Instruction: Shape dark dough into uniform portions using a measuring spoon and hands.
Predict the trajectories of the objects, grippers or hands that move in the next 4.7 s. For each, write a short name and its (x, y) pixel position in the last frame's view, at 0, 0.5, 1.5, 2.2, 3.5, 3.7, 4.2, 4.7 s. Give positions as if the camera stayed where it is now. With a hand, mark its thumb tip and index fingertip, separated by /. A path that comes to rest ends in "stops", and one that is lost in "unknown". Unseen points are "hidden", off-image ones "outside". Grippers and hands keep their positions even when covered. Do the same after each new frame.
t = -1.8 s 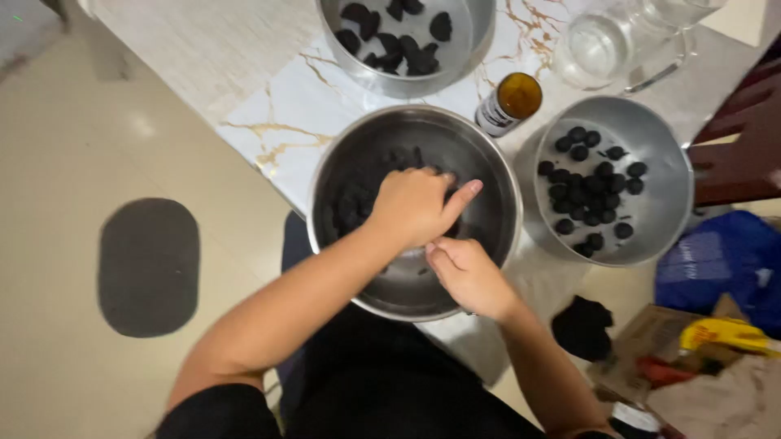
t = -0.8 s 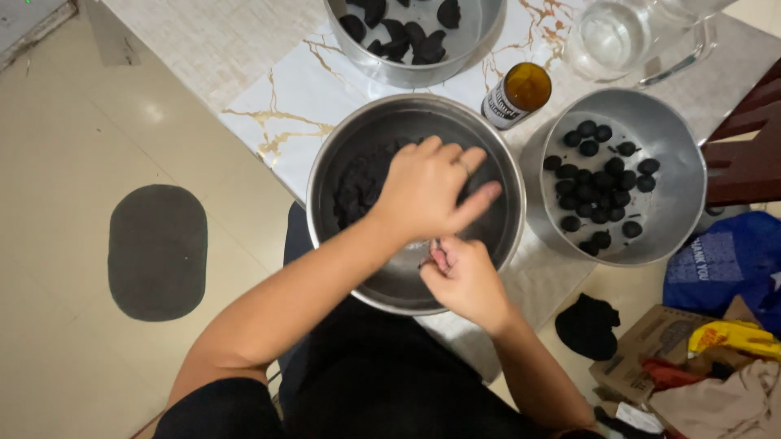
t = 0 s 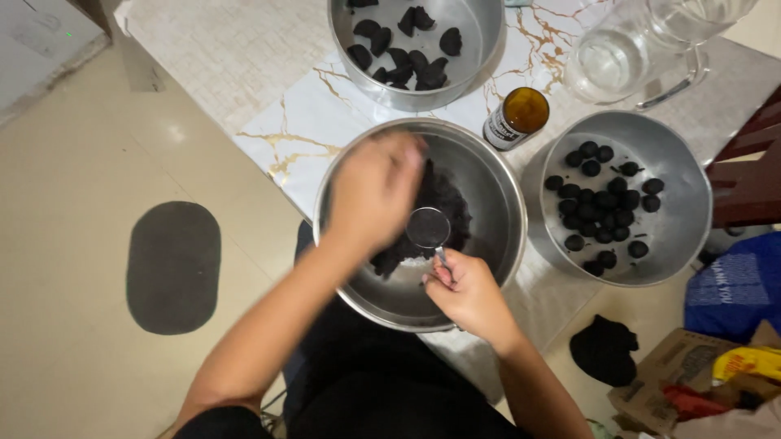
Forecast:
metal measuring spoon set: (434, 240) (437, 260) (448, 235) (437, 261) (457, 232) (464, 226) (459, 231) (457, 235)
dark dough portion: (428, 227) (433, 224) (442, 219) hidden (453, 215) (463, 214) (458, 220) (446, 214)
left hand: (415, 154)/(416, 149) (482, 204)/(470, 167) (424, 228)/(427, 183) (484, 200)/(476, 162) (425, 139)/(429, 127) (474, 236)/(471, 216) (477, 235)/(495, 223) (455, 221)/(402, 144)
right hand: (425, 279)/(448, 283) (430, 289)/(442, 286) (436, 281)/(465, 275) (428, 291)/(444, 289) (440, 282)/(467, 274) (445, 281)/(472, 274) (448, 296)/(476, 283) (447, 297)/(470, 283)

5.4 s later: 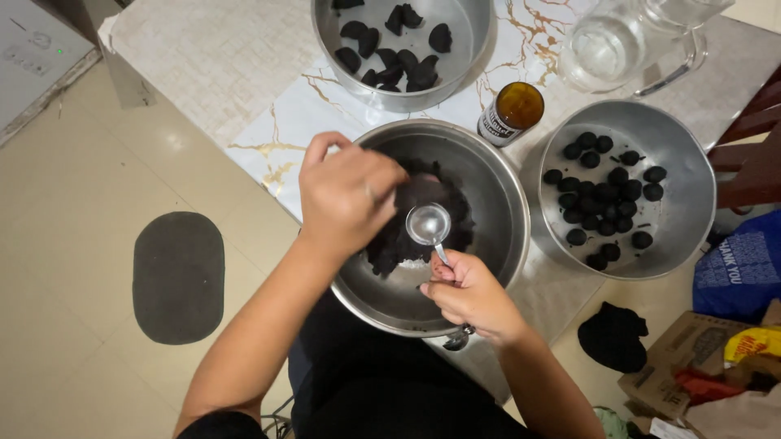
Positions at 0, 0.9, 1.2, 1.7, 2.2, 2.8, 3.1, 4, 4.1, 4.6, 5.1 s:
metal measuring spoon set: (432, 234) (419, 242) (418, 241) (410, 243) (471, 215) (416, 293) (400, 256) (369, 263) (381, 263) (455, 355) (454, 239)
dark dough portion: hidden hidden hidden hidden hidden hidden hidden (361, 266) (371, 260) (407, 245) (447, 228)
left hand: (394, 185)/(397, 178) (398, 96)/(408, 78) (419, 65)/(406, 24) (369, 187)/(357, 176) (391, 251)/(366, 240) (354, 209)/(340, 197) (346, 205)/(336, 193) (311, 191)/(327, 187) (312, 192)/(329, 187) (425, 228)/(405, 247) (401, 134)/(388, 167)
right hand: (424, 290)/(449, 279) (416, 296)/(441, 287) (417, 295)/(443, 284) (433, 274)/(431, 270) (492, 228)/(492, 225) (442, 297)/(441, 291) (429, 276)/(419, 268) (388, 270)/(388, 274) (404, 267)/(400, 278) (417, 285)/(418, 290) (461, 262)/(465, 287)

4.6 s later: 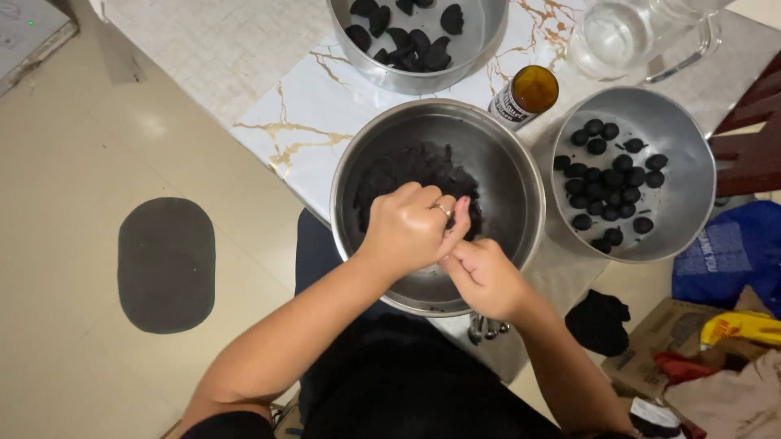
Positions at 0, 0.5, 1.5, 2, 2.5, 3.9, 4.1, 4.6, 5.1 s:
metal measuring spoon set: (484, 327) (482, 214) (470, 197) (458, 176) (474, 185) (479, 198) (470, 204) (470, 209) (479, 185)
dark dough portion: (433, 220) (475, 203) (464, 183) (449, 162) (467, 171) (470, 183) (460, 191) (460, 197) (470, 171)
left hand: (463, 198)/(441, 218) (438, 104)/(420, 139) (446, 158)/(453, 138) unknown
right hand: (446, 258)/(445, 264) (489, 237)/(492, 261) (482, 219)/(485, 236) (473, 196)/(473, 216) (485, 197)/(482, 219) (490, 214)/(487, 234) (480, 223)/(478, 241) (487, 226)/(483, 250) (486, 201)/(484, 226)

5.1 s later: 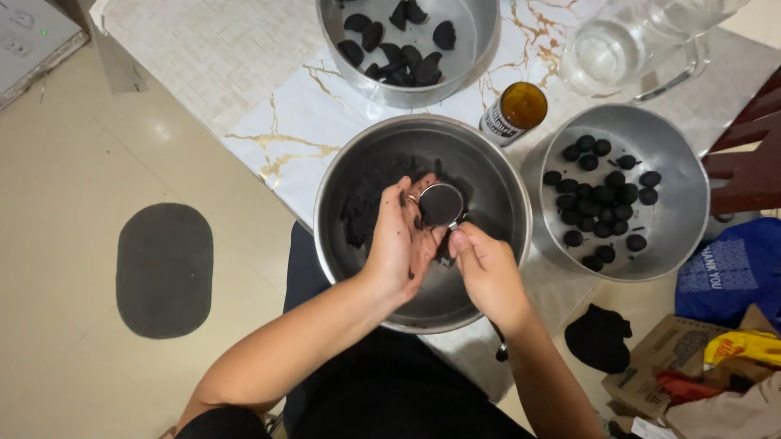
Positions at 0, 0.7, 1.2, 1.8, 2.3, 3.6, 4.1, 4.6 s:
metal measuring spoon set: (448, 217) (442, 225) (452, 334) (453, 239) hidden (464, 230) (451, 230) (478, 321)
dark dough portion: (439, 204) (440, 213) (443, 219) (446, 224) hidden (459, 214) (444, 214) (447, 214)
left hand: (397, 182)/(441, 178) (425, 159)/(434, 136) (497, 203)/(466, 209) (382, 93)/(420, 118) (482, 202)/(481, 175) (406, 145)/(418, 177) (431, 152)/(463, 168) (451, 253)/(443, 222)
right hand: (455, 232)/(454, 256) (456, 239)/(458, 261) (439, 293)/(449, 284) (447, 293)/(465, 283) (440, 296)/(451, 288) (459, 292)/(478, 271) (451, 285)/(468, 266) (445, 288)/(446, 269)

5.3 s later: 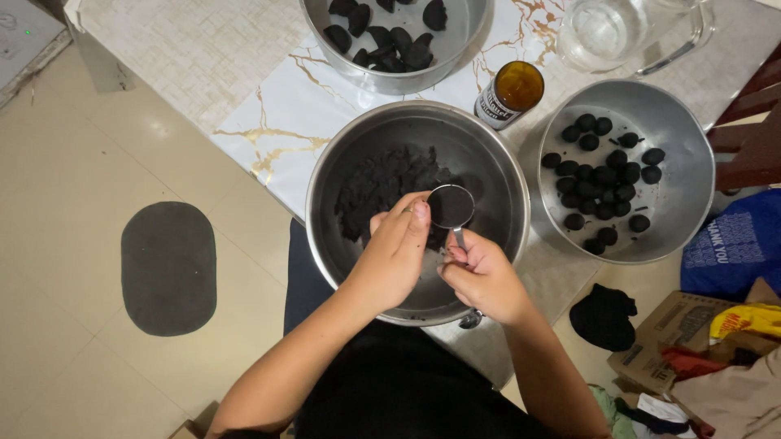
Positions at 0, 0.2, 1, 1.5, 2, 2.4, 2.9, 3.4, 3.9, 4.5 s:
metal measuring spoon set: (455, 222) (458, 221) (455, 267) (438, 241) (432, 226) (450, 213) (450, 212) (446, 213) (449, 210) (454, 203)
dark dough portion: (450, 206) (453, 205) hidden hidden (425, 211) (444, 197) (445, 197) (440, 199) (443, 199) (421, 144)
left hand: (420, 206)/(443, 210) (412, 209)/(429, 231) (480, 195)/(468, 150) (461, 161)/(457, 139) (398, 125)/(385, 146) (402, 237)/(402, 189) (397, 256)/(397, 201) (452, 218)/(459, 225) (458, 213)/(468, 224) (423, 155)/(414, 163)
right hand: (440, 270)/(457, 262) (441, 268)/(456, 260) (434, 280)/(427, 266) (432, 288)/(436, 273) (433, 287)/(447, 268) (441, 273)/(458, 253) (443, 268)/(457, 249) (439, 274)/(450, 254) (441, 280)/(459, 260) (442, 270)/(465, 250)

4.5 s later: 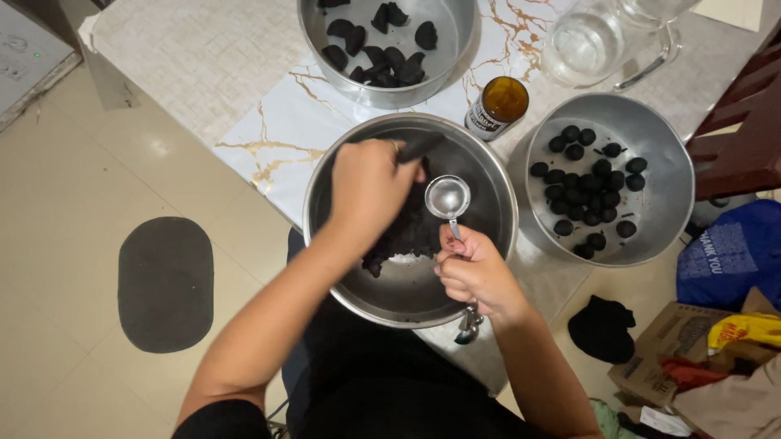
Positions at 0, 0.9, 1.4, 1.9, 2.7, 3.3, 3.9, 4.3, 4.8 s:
metal measuring spoon set: (449, 206) (447, 206) (428, 216) (408, 258) (462, 249) (403, 209) (381, 216) (369, 264) (396, 225)
dark dough portion: (417, 148) (394, 100) (381, 55) hidden hidden hidden hidden hidden hidden
dark dough portion: hidden hidden hidden hidden hidden hidden hidden (363, 270) (383, 221)
left hand: (419, 158)/(411, 165) (384, 115)/(403, 96) (381, 99)/(346, 47) (338, 112)/(362, 90) (317, 204)/(339, 188) (282, 197)/(302, 180) (268, 194)/(290, 178) (267, 188)/(292, 173) (329, 186)/(364, 189)
right hand: (438, 271)/(460, 251) (437, 267)/(458, 250) (437, 252)/(435, 244) (438, 282)/(430, 272) (493, 289)/(476, 271) (429, 232)/(421, 219) (403, 243)/(389, 224) (399, 281)/(388, 272) (423, 233)/(416, 239)

